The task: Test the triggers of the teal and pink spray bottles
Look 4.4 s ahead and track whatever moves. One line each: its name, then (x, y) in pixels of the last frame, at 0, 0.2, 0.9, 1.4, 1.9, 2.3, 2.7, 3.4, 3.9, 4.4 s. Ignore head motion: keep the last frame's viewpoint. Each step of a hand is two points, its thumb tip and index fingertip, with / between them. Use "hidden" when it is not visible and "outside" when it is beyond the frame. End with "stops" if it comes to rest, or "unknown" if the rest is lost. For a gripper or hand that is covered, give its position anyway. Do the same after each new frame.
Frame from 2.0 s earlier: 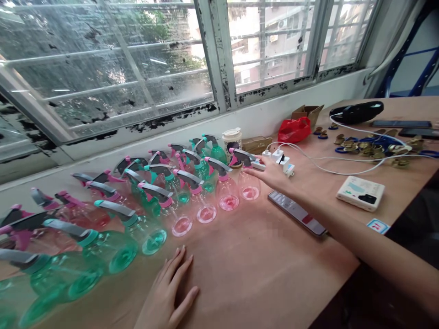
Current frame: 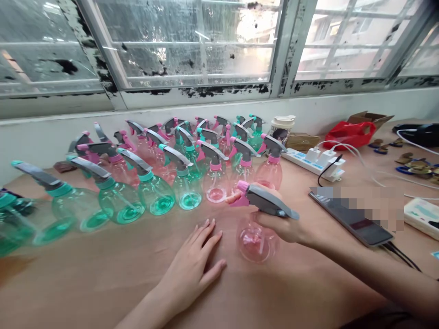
pink spray bottle: (258, 226) (256, 223) (252, 221) (252, 220) (252, 219) stops
right hand: (254, 217)/(240, 207) (249, 215)/(237, 206) (237, 216)/(243, 213) (239, 214)/(234, 203) (239, 214)/(227, 201) (237, 215)/(236, 208) (245, 214)/(245, 214) (252, 216)/(253, 211) (252, 216)/(251, 213) (236, 211)/(243, 211)

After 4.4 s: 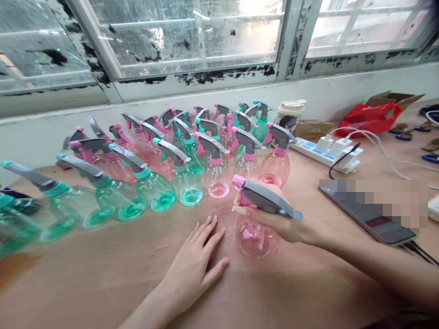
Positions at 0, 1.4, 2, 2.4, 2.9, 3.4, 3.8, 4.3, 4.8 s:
right hand: (237, 212)/(245, 211) (247, 213)/(226, 197) (254, 216)/(240, 208) (250, 213)/(227, 195) (250, 214)/(238, 208) (250, 215)/(243, 211) (255, 216)/(239, 204) (245, 214)/(231, 193) (243, 234)/(246, 194)

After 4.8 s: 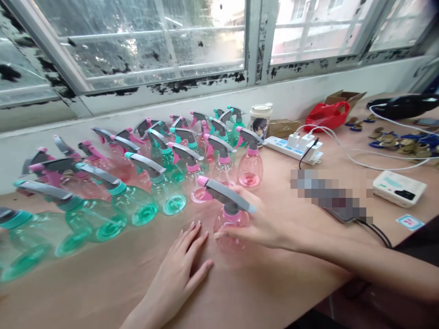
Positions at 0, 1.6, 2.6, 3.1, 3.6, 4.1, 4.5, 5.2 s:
pink spray bottle: (232, 219) (274, 154) hidden hidden hidden (273, 161) stops
teal spray bottle: hidden hidden outside outside hidden hidden outside (75, 292)
left hand: (208, 260)/(209, 233) (196, 254)/(197, 235) outside outside outside outside/(64, 309) (134, 283)/(130, 235) (147, 242)/(159, 225)
right hand: (219, 236)/(221, 199) (271, 157)/(273, 143) outside outside outside outside/(86, 289) outside/(143, 260) (189, 268)/(185, 228)

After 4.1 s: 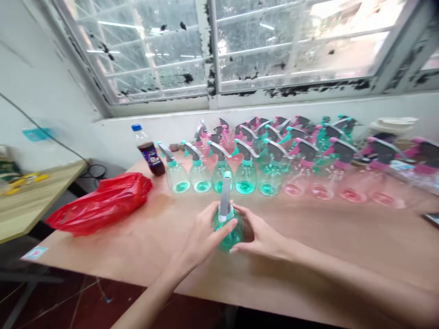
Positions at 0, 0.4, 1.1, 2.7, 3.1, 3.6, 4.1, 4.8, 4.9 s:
teal spray bottle: (227, 222) (268, 217) (280, 203) stops
left hand: (234, 219)/(233, 207) (287, 210)/(277, 183) (286, 192)/(292, 185) (288, 192)/(292, 185) (290, 191)/(299, 180) (292, 190)/(299, 182) unknown
right hand: (233, 254)/(230, 206) (263, 249)/(262, 206) (287, 230)/(277, 203) (288, 223)/(278, 203) stops

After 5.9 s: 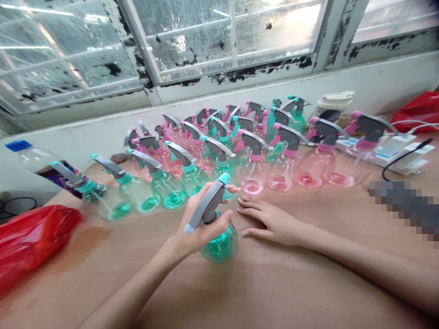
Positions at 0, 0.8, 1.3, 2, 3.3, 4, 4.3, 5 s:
teal spray bottle: (217, 227) (217, 227) (221, 225) (150, 256) (81, 211) (72, 202) stops
pale teal spray bottle: (104, 197) (104, 197) (104, 197) (104, 197) (104, 197) (107, 206) (91, 237) (155, 253)
left hand: (230, 212)/(239, 186) (228, 211)/(237, 196) (238, 220)/(236, 184) (144, 259)/(140, 243) (67, 204)/(61, 196) (102, 192)/(90, 191) (87, 220)/(78, 219) (155, 249)/(152, 242)
right hand: (245, 237)/(236, 210) (245, 237)/(235, 210) (245, 237)/(236, 210) (249, 236)/(241, 215) (259, 229)/(247, 214) unknown

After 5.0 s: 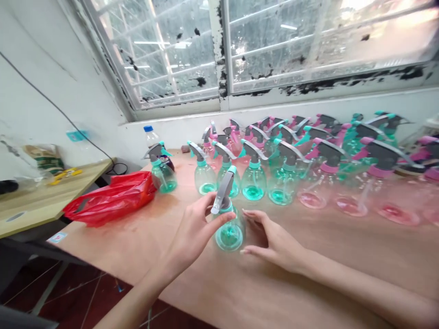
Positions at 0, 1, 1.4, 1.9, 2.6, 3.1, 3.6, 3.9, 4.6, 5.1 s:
pale teal spray bottle: (228, 218) (300, 223) (303, 221) (303, 220) (302, 220) (302, 219) (306, 219) (303, 220) (302, 216) (301, 217)
left hand: (235, 212)/(230, 206) (319, 206)/(327, 184) (324, 198)/(321, 197) (320, 204)/(336, 188) (327, 204)/(327, 193) (323, 205)/(332, 188) (330, 203)/(336, 187) (324, 203)/(326, 193) (326, 199)/(327, 182) (323, 203)/(323, 186)
right hand: (244, 254)/(245, 214) (314, 270)/(293, 224) (313, 265)/(293, 225) (313, 260)/(295, 227) (311, 254)/(295, 226) (311, 255)/(295, 226) (312, 259)/(294, 225) (313, 265)/(295, 225) stops

